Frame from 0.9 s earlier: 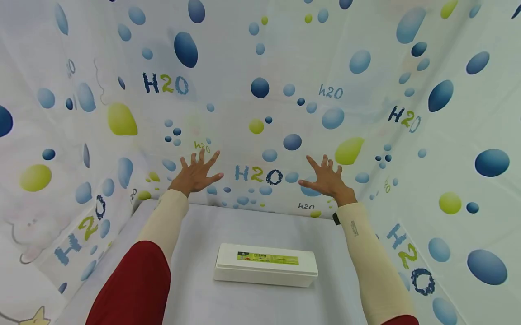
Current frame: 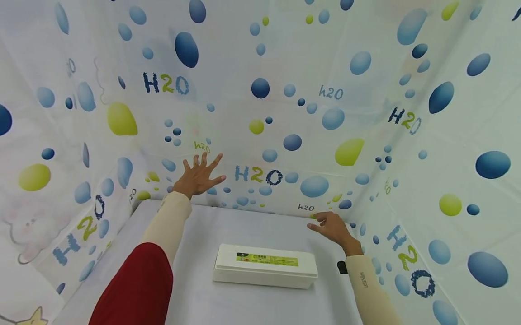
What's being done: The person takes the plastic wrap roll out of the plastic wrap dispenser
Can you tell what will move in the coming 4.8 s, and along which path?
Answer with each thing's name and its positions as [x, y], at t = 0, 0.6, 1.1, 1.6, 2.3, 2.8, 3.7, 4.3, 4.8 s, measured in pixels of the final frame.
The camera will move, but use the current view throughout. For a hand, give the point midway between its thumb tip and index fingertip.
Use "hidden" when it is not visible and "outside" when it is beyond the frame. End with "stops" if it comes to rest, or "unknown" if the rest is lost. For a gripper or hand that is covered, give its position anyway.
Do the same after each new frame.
left hand: [216, 166] [217, 167] [221, 178] [237, 198] [251, 227] [257, 246] [256, 255] [254, 262] [254, 261]
right hand: [304, 221] [303, 256] [297, 269] stops

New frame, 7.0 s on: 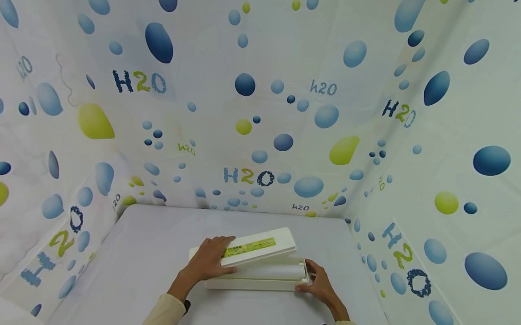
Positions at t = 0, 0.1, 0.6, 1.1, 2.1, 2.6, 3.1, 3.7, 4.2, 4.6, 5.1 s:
white dispenser lid with yellow-green label: [243, 250] [241, 248] [228, 247] [214, 247] [194, 250] [183, 254] [168, 264] [157, 274] [154, 282] [153, 284] [153, 287]
left hand: [230, 253] [228, 252] [217, 252] [204, 251] [185, 256] [173, 261] [160, 270] [148, 281] [145, 292] [144, 296] unknown

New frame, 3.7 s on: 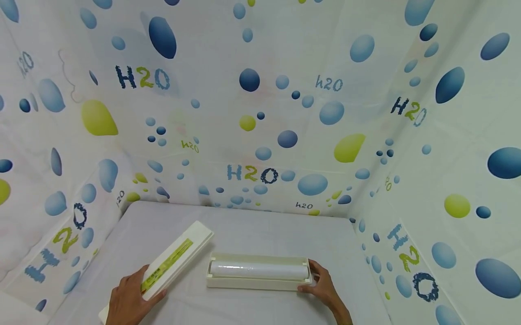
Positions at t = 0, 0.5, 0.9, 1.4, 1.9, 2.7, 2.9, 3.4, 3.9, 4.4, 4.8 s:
white dispenser lid with yellow-green label: [160, 272] [157, 279] [156, 282] [156, 285] [156, 288] [155, 288] [155, 288] [157, 284] stops
left hand: [151, 278] [148, 289] [147, 293] unknown

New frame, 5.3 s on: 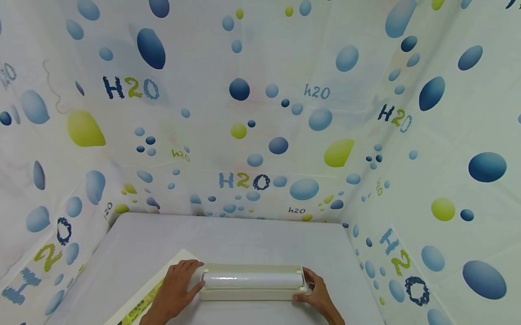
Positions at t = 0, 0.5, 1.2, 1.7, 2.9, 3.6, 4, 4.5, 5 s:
left hand: [199, 273] [204, 277] [210, 279] [211, 280] [214, 281] [214, 280] [212, 278] [212, 276] [213, 271]

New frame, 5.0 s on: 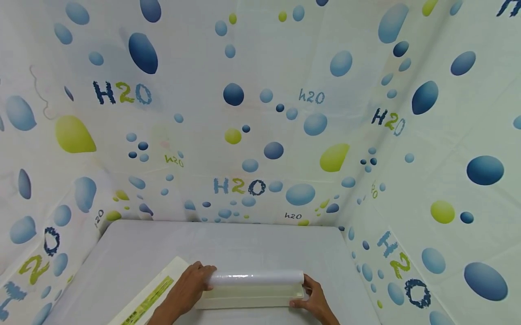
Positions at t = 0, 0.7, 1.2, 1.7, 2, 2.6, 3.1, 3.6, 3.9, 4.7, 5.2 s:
plastic wrap roll: [252, 278] [253, 260] [251, 259] stops
left hand: [208, 278] [210, 262] stops

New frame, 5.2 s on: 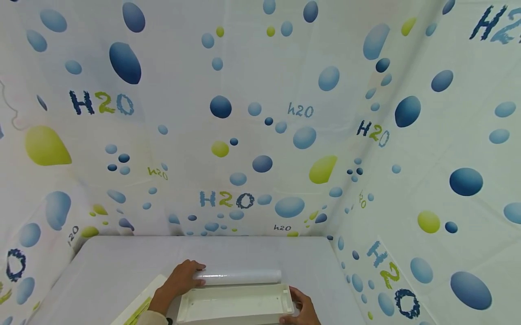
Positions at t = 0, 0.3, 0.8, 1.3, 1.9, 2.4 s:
left hand: [199, 276] [200, 275] [200, 276] [191, 266] [154, 282] [138, 316]

